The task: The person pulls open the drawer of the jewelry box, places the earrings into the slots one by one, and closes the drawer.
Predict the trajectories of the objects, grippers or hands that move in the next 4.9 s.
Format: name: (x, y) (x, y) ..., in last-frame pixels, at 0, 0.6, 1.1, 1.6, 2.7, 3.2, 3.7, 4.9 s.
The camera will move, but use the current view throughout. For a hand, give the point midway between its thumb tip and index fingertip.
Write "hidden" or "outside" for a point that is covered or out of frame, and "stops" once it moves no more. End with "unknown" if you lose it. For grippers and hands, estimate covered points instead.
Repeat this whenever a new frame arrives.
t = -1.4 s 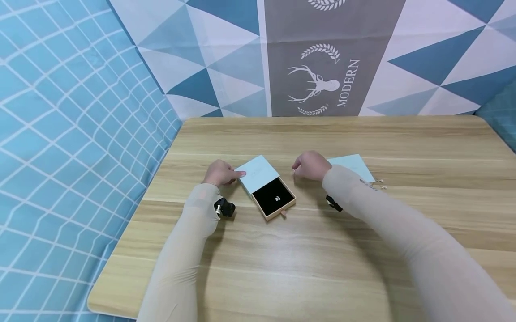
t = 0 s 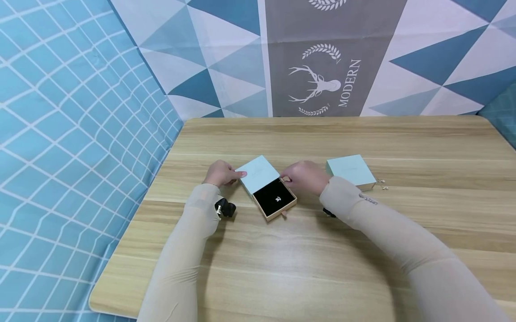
small silver stud earring: (281, 179) (279, 184) (277, 186) (276, 188) (274, 188) stops
right hand: (280, 181) (276, 185) (274, 187) (273, 189) (271, 190) (271, 191) (271, 190) (287, 198)

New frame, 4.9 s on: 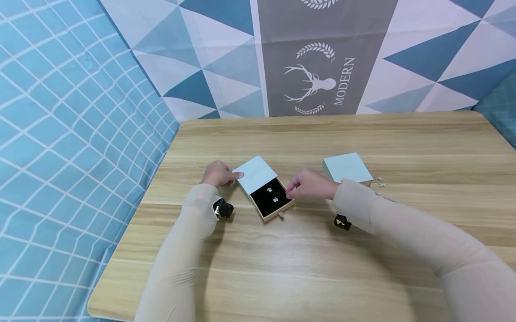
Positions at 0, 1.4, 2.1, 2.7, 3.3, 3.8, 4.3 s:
right hand: (284, 198) (276, 216) (275, 213) (272, 211) (270, 208) stops

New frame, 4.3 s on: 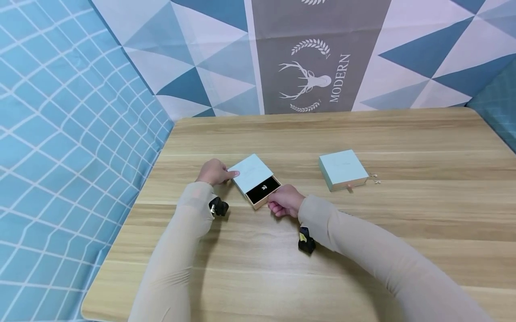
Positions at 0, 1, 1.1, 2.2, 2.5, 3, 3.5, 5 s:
left hand: (226, 177) (227, 178) (227, 178) (228, 178) (228, 178) (227, 174) (269, 156) (324, 163)
right hand: (264, 204) (258, 197) (257, 197) (255, 193) (256, 196) (282, 187) (323, 180) (361, 196)

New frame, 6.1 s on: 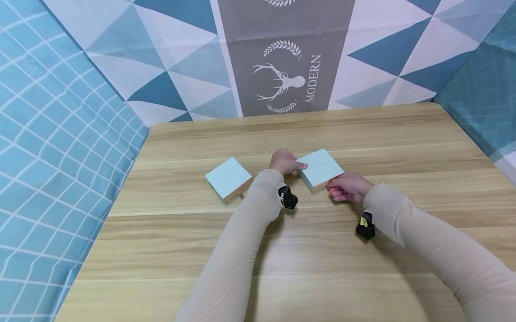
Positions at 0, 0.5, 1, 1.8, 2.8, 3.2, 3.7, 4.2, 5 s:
light blue drawer jewelry box: (320, 169) (321, 170) (321, 172) (324, 175) (326, 178) stops
right hand: (324, 188) (325, 189) (328, 193) (334, 202) (338, 208) (340, 210) (340, 211) (341, 212) (345, 217)

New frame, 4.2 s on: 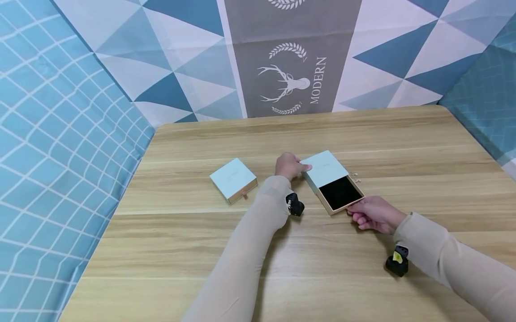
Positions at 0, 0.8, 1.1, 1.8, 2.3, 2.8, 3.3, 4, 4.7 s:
small silver stud earring: (358, 181) (358, 181) (358, 181) (358, 181) (358, 181) (359, 182) (357, 181) (361, 171) (363, 172)
right hand: (346, 213) (350, 218) (380, 196) (376, 167) (366, 177) (362, 183) (359, 180) (361, 174) (365, 171)

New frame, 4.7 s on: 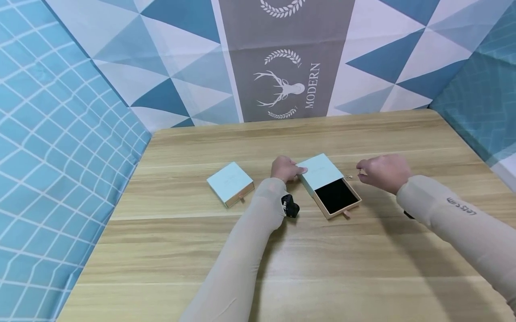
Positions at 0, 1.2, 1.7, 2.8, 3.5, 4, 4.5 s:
small silver stud earring: (357, 174) (336, 187) stops
right hand: (359, 173) (341, 189) (340, 189) (336, 187) stops

